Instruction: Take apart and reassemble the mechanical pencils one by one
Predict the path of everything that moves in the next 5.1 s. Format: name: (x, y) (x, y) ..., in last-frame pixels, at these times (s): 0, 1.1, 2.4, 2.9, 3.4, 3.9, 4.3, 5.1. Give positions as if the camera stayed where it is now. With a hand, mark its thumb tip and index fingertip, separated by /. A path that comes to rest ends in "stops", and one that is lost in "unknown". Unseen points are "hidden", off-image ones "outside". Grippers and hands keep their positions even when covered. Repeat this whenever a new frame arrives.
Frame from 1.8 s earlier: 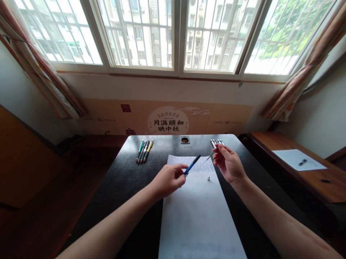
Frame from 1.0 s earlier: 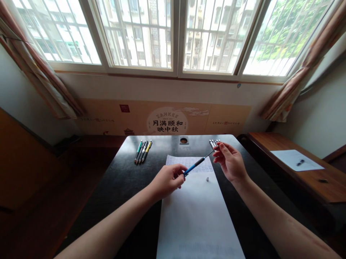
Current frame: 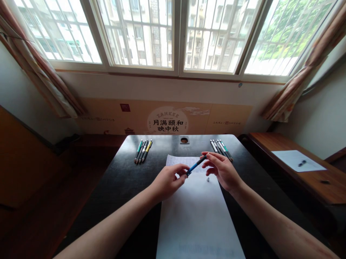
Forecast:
silver pencil tip cone: (208, 180) (208, 180) (208, 180) (208, 180) (208, 180) (208, 180) (208, 180) (210, 158)
left hand: (186, 177)/(190, 172) (187, 182)/(194, 179) (186, 183)/(193, 181) (186, 183)/(194, 181) (185, 182)/(193, 179) (185, 181)/(193, 179) (185, 180)/(191, 177) (182, 180)/(187, 180)
right hand: (207, 155)/(202, 154) (206, 159)/(201, 152) (206, 159)/(206, 160) (206, 159)/(206, 159) (207, 158)/(207, 158) (206, 159)/(206, 158) (207, 162)/(202, 154) (211, 159)/(209, 156)

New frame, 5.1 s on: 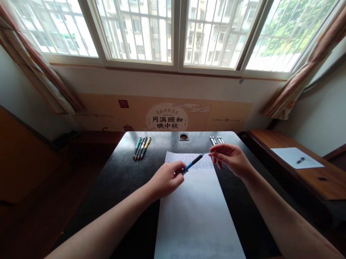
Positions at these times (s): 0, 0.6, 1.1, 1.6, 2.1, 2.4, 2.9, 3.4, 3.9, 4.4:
silver pencil tip cone: (210, 155) (207, 160) (207, 162) (204, 163) hidden hidden hidden hidden hidden hidden
left hand: (181, 177)/(186, 176) (179, 177)/(185, 178) (180, 177)/(186, 179) (179, 171)/(184, 171) (184, 172)/(185, 172) (183, 170)/(182, 173) (184, 170)/(182, 173) (183, 171)/(181, 172) (183, 168)/(180, 172) (183, 166)/(181, 172)
right hand: (211, 155)/(209, 153) (209, 163)/(207, 159) (207, 166)/(204, 162) (203, 165)/(201, 165) (200, 161)/(203, 170) (198, 164)/(202, 173) (198, 164)/(202, 173) (198, 163)/(202, 173) (199, 163)/(202, 172) (202, 158)/(205, 168)

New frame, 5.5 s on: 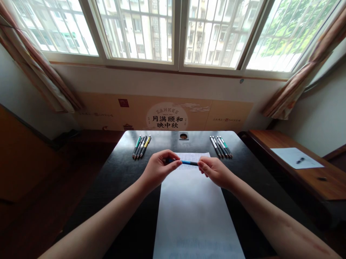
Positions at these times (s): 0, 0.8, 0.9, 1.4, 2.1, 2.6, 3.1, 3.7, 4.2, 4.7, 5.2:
blue mechanical pencil: (185, 163) (178, 162) (178, 162) (185, 173) (201, 170) (203, 162) (207, 161) (217, 165) (212, 172) stops
left hand: (183, 163)/(180, 163) (178, 155)/(171, 146) (179, 157)/(172, 145) (186, 169)/(184, 152) (178, 175)/(180, 163) (177, 185)/(179, 173) (177, 184)/(178, 175) (181, 191)/(188, 172) (182, 192)/(189, 177) stops
right hand: (198, 162)/(203, 173) (188, 175)/(190, 184) (186, 178)/(184, 177) (185, 183)/(188, 173) (198, 173)/(199, 148) (201, 164)/(206, 139) (204, 160)/(203, 143) (206, 165)/(201, 165) (201, 177)/(201, 180) stops

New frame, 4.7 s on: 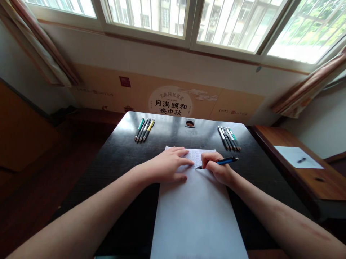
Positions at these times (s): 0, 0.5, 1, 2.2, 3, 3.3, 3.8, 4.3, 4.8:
blue mechanical pencil: (221, 163) (221, 162) (221, 161) hidden (238, 135) (239, 137) (237, 139) stops
green mechanical pencil: (139, 129) (139, 129) (139, 129) (139, 129) (139, 129) (139, 129) (139, 129) (139, 129) (132, 128)
left hand: (185, 180)/(194, 166) (185, 180)/(194, 165) (185, 180)/(193, 165) (182, 155)/(178, 159) (180, 159)/(178, 162) (181, 160)/(179, 162) (179, 158)/(179, 160) (138, 125)/(139, 124) (130, 126)/(129, 123)

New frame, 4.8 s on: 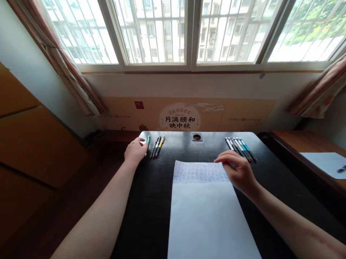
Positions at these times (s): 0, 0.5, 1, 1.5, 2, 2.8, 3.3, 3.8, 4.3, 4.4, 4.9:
green mechanical pencil: (147, 145) (146, 145) (176, 142) (191, 158) (195, 164) (195, 170) (195, 171) (194, 171) (193, 171) (193, 171) (192, 169)
left hand: (145, 144)/(145, 142) (147, 149)/(142, 141) (179, 149)/(179, 144) (198, 160)/(193, 158) (197, 171)/(199, 163) (197, 172)/(197, 173) (196, 173)/(196, 174) (196, 173)/(196, 174) (196, 174)/(195, 175) (196, 173)/(195, 174) (194, 171)/(194, 172)
right hand: (224, 162)/(216, 165) (222, 163)/(214, 166) (212, 165)/(205, 163) (210, 164)/(212, 178) (211, 159)/(218, 174) (208, 173)/(209, 173) (208, 169)/(206, 173) (207, 167)/(209, 181) (205, 169)/(207, 178) (206, 171)/(206, 175) (210, 168)/(209, 169)

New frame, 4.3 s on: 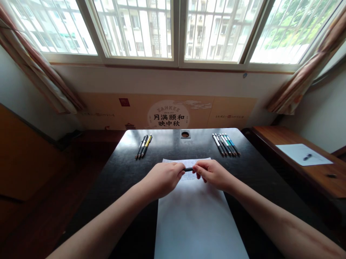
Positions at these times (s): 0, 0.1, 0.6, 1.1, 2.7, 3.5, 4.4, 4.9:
green mechanical pencil: (181, 170) (181, 170) (179, 168) (168, 157) (172, 176) hidden hidden (175, 172)
thin inner lead tube: hidden hidden (194, 165) (194, 156) (173, 191) stops
left hand: (183, 172)/(182, 173) (183, 172)/(182, 173) (181, 170)/(181, 171) (176, 161)/(171, 160) (169, 178)/(171, 181) unknown
right hand: (192, 167)/(194, 176) (192, 169)/(193, 173) (197, 166)/(196, 167) (204, 155)/(206, 160) (199, 170)/(196, 171) (199, 170)/(195, 170) (199, 169)/(195, 170) (195, 173)/(192, 173)

